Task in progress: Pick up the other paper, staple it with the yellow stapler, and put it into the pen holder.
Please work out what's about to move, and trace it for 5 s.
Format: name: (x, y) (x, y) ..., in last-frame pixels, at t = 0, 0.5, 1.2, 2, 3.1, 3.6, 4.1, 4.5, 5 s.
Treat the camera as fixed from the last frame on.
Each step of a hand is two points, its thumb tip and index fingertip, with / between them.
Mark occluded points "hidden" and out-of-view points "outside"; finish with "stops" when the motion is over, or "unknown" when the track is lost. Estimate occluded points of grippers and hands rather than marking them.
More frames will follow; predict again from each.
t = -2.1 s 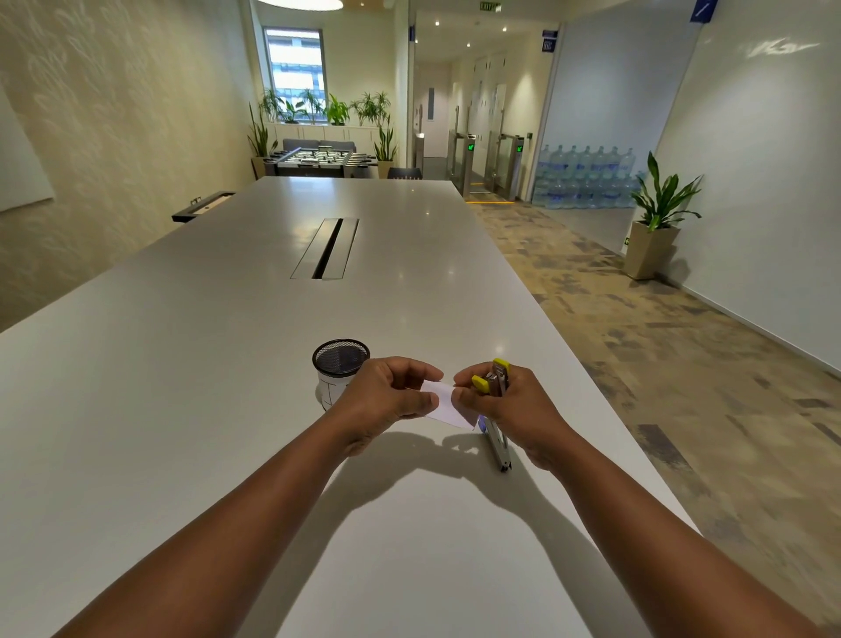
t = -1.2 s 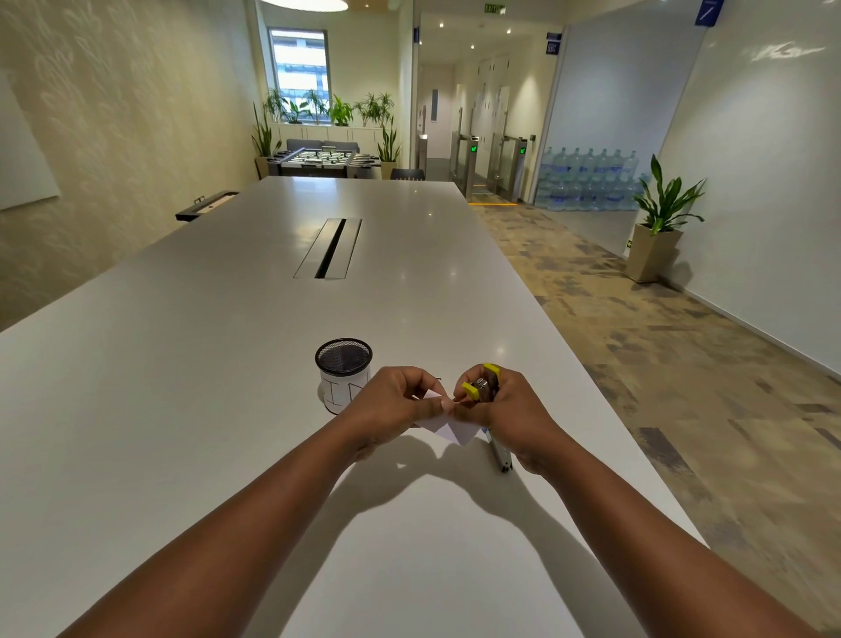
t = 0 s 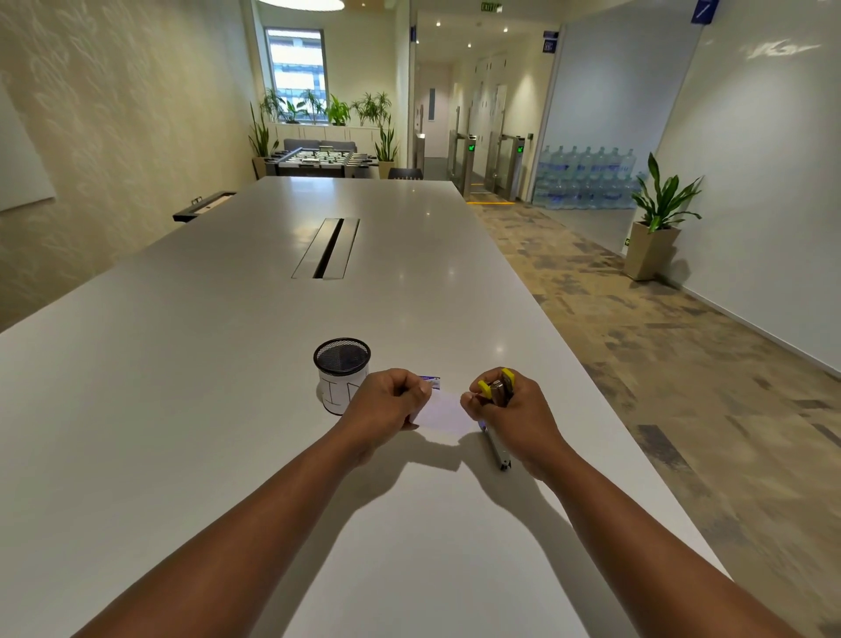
small folded white paper: (444, 413) (451, 402) (437, 377) (448, 387) (423, 380) (425, 381) (428, 377) stops
yellow stapler: (499, 389) (512, 382) (467, 431) (452, 428) (462, 439) (449, 431) stops
left hand: (427, 388)/(426, 400) (429, 408)/(433, 394) (421, 390)/(418, 368) (426, 393)/(425, 381) (401, 384)/(401, 372) (403, 383)/(401, 372) (396, 376)/(407, 367) (422, 374)/(418, 385) (414, 371)/(402, 348)
right hand: (463, 400)/(477, 398) (474, 388)/(491, 380) (441, 410)/(447, 403) (440, 395)/(435, 390) (452, 428)/(457, 421) (444, 415)/(466, 428) (442, 405)/(461, 362) (456, 379)/(456, 370) (453, 379)/(452, 361)

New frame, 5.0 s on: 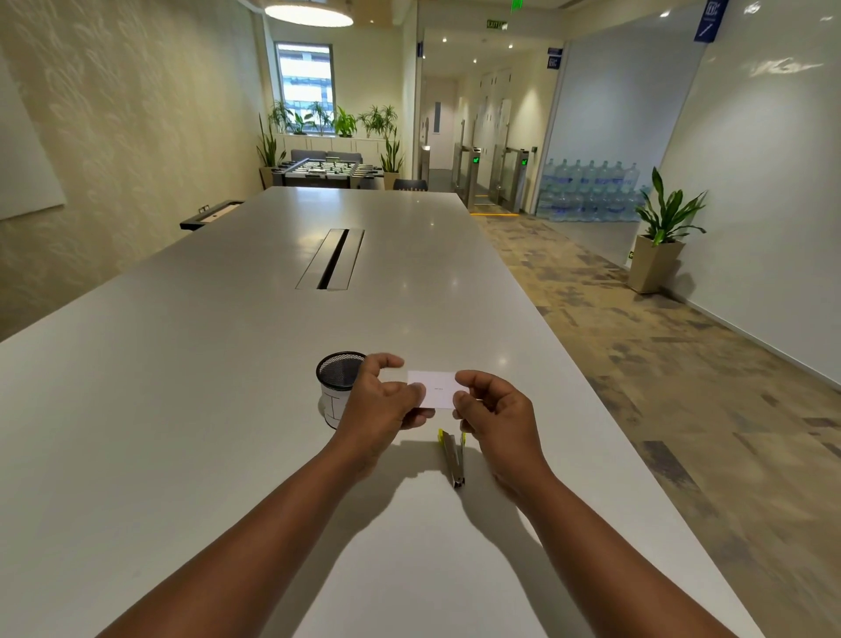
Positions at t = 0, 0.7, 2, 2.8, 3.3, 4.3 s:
small folded white paper: (436, 389) (436, 379) (440, 377) (441, 369) (440, 371) (449, 377)
left hand: (418, 388)/(406, 365) (413, 371)/(425, 369) (426, 369)/(432, 368) (421, 373)/(432, 363) (429, 370)/(433, 371) (442, 383)/(443, 373)
right hand: (457, 397)/(456, 379) (463, 377)/(456, 376) (465, 388)/(459, 381) (464, 376)/(460, 366) (464, 381)/(458, 377) (466, 386)/(462, 369)

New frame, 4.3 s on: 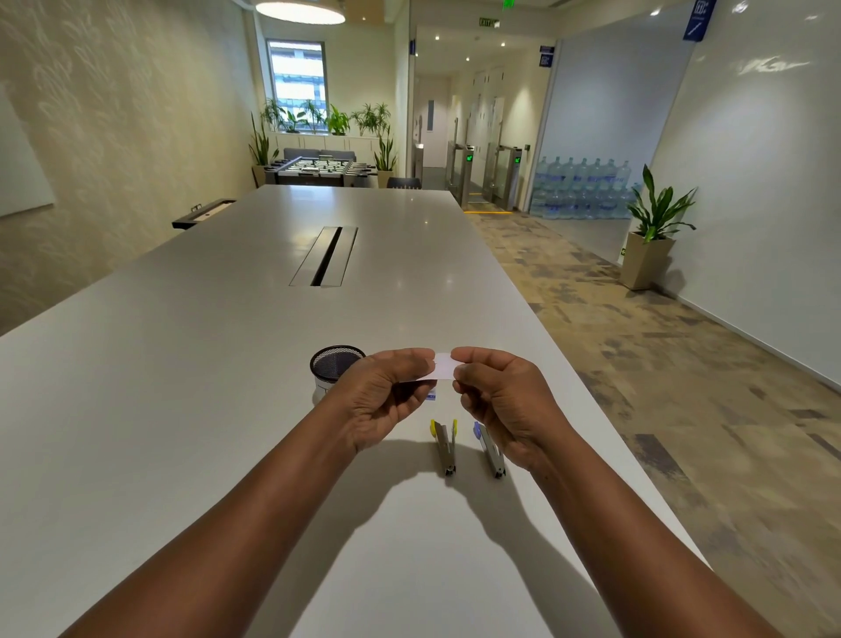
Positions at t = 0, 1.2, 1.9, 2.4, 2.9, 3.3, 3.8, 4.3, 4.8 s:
small folded white paper: (439, 367) (448, 376) (435, 378) (438, 363) (435, 360) (439, 363) (437, 373) (411, 396) (363, 356)
left hand: (432, 372)/(433, 363) (440, 380)/(434, 368) (427, 370)/(430, 371) (424, 364)/(432, 363) (419, 363)/(429, 364) (427, 363)/(425, 361) (430, 367)/(420, 365) (394, 424)/(384, 406) (297, 439)/(307, 427)
right hand: (456, 375)/(451, 359) (459, 381)/(454, 361) (457, 381)/(453, 364) (464, 377)/(459, 371) (461, 364)/(457, 361) (459, 373)/(455, 364) (453, 383)/(450, 363) (432, 409)/(427, 393) (388, 354)/(379, 353)

